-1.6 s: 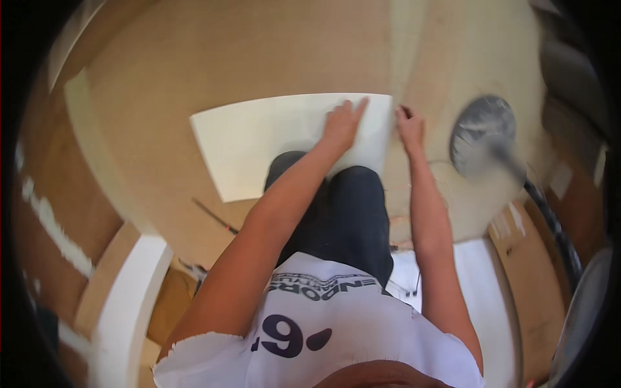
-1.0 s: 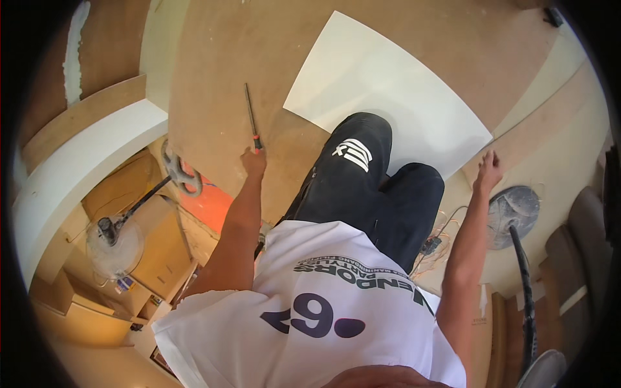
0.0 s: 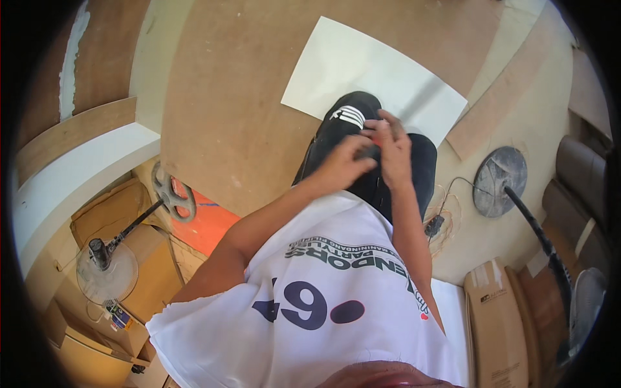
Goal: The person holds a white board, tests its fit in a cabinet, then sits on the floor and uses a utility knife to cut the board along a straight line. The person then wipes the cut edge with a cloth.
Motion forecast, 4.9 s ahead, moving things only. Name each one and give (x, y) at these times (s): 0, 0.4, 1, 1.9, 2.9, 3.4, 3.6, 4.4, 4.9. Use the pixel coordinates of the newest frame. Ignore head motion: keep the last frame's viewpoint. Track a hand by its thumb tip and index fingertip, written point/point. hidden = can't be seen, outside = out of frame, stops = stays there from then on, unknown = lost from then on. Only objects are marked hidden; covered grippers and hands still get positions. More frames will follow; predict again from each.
metal file with red and black handle: (380, 134) (434, 182) (436, 172) (433, 173) (432, 174) (469, 186) (479, 169) (462, 143) (438, 176)
left hand: (368, 158)/(369, 143) (376, 143)/(371, 120) unknown
right hand: (382, 125)/(382, 117) (434, 162)/(430, 166) (430, 158)/(428, 158) (427, 152)/(425, 154) (430, 147)/(428, 148) (445, 167)/(443, 161) (448, 168)/(448, 165) (432, 148)/(432, 149) (409, 178)/(411, 179)

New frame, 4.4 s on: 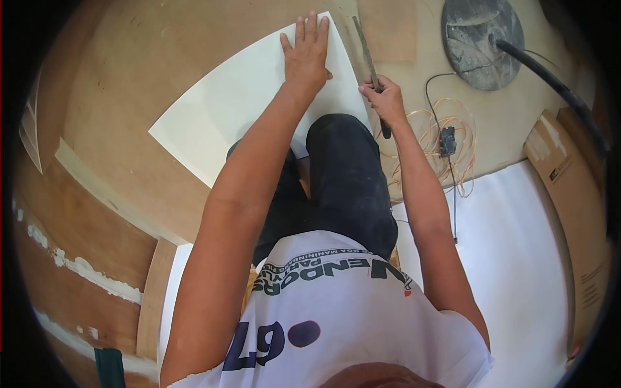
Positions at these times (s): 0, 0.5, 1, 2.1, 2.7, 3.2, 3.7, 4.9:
metal file with red and black handle: (374, 78) (383, 126) (380, 124) (360, 66) (358, 64) (370, 64) (362, 60) (363, 130)
left hand: (326, 71)/(325, 19) (323, 67)/(323, 15) (324, 68)/(323, 16) (319, 60)/(324, 19) (326, 58)/(326, 23) (334, 56)/(332, 23) unknown
right hand: (362, 87)/(366, 83) (372, 132)/(376, 128) (372, 131)/(377, 128) (350, 50)/(350, 39) (352, 49)/(351, 40) (356, 45)/(354, 37) (351, 42)/(350, 34) (353, 131)/(354, 126)

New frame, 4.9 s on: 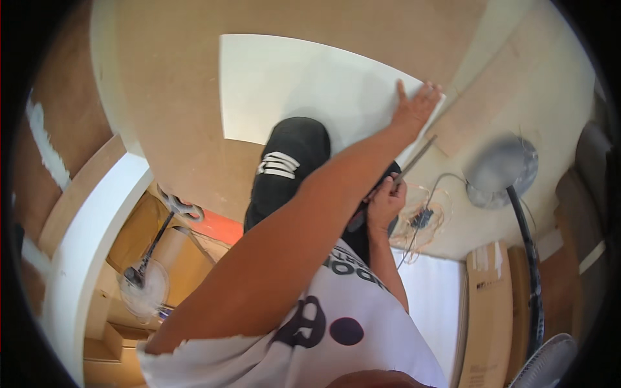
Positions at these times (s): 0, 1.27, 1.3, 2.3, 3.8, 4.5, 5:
metal file with red and black handle: (396, 181) (392, 181) (394, 183) (443, 149) (387, 187) stops
left hand: (417, 112)/(438, 95) (403, 125)/(422, 101) (402, 124)/(425, 101) (401, 111)/(431, 97) (396, 114)/(438, 82) (395, 119)/(434, 84) (398, 120)/(435, 86)
right hand: (390, 178)/(390, 174) (397, 174)/(402, 166) (401, 175)/(406, 166) (449, 140)/(449, 132) (379, 175)/(383, 181) stops

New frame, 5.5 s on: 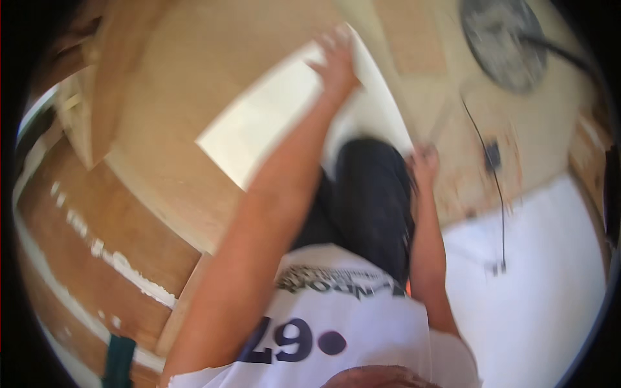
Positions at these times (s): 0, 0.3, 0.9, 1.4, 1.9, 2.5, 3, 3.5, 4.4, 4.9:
metal file with red and black handle: (429, 144) (416, 150) (419, 143) (417, 148) (417, 147) (416, 147) (441, 127) (379, 75) (372, 69) (372, 59)
left hand: (356, 85)/(345, 33) (353, 89)/(347, 35) (355, 89)/(346, 31) (352, 89)/(344, 32) (351, 90)/(345, 33) (352, 90)/(341, 34) (346, 79)/(347, 38) (355, 76)/(354, 41) (355, 78)/(353, 44) unknown
right hand: (411, 149)/(418, 144) (405, 145)/(413, 144) (407, 143)/(414, 142) (405, 144)/(412, 144) (405, 144)/(413, 143) (404, 145)/(411, 144) (433, 127)/(438, 118) (372, 59)/(372, 51) (362, 47)/(362, 34) (361, 46)/(360, 38)

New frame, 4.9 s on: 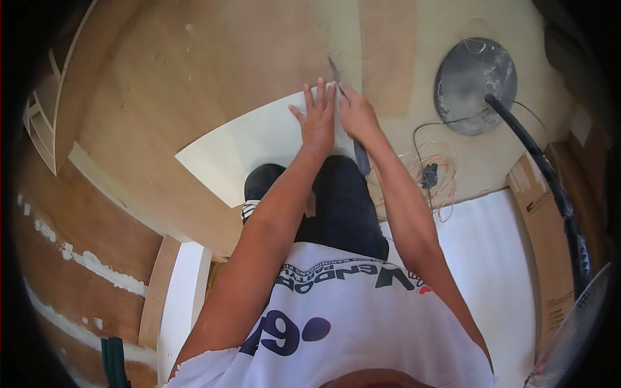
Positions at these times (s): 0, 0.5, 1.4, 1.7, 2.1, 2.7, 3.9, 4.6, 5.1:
metal file with red and black handle: (349, 113) (350, 133) (344, 125) (346, 145) (348, 146) (348, 127) (346, 140) (351, 154) (358, 157)
right hand: (343, 101)/(343, 86) (343, 111)/(343, 94) (339, 111)/(341, 96) (343, 131)/(345, 112) (345, 131)/(345, 113) (346, 121)/(346, 106) (342, 128)/(345, 110) (349, 146)/(350, 129) (355, 147)/(355, 132)

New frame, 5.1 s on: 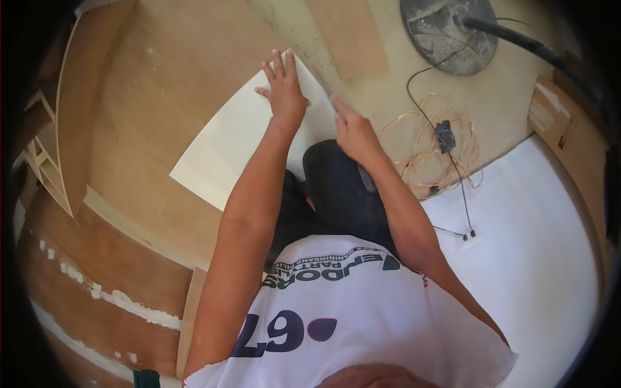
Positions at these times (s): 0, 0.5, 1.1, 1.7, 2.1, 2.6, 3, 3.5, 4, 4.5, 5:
metal file with red and black handle: (346, 126) (331, 113) (338, 113) (341, 115) (369, 142) (362, 144) (360, 138) (346, 139) (352, 143) (341, 135) (341, 126)
left hand: (306, 104)/(289, 56) (306, 104)/(290, 56) (306, 104)/(290, 55) (306, 103)/(289, 53) (309, 108)/(292, 61) (330, 134)/(305, 85) (329, 135)/(303, 84) (327, 132)/(304, 86) (327, 134)/(302, 86) (326, 126)/(301, 85) (324, 124)/(301, 84)
right hand: (339, 115)/(335, 100) (326, 110)/(325, 94) (335, 114)/(332, 98) (335, 110)/(332, 95) (368, 138)/(366, 116) (362, 134)/(360, 118) (357, 129)/(356, 113) (343, 134)/(341, 116) (345, 129)/(343, 112) (337, 125)/(336, 108) (338, 120)/(337, 105)

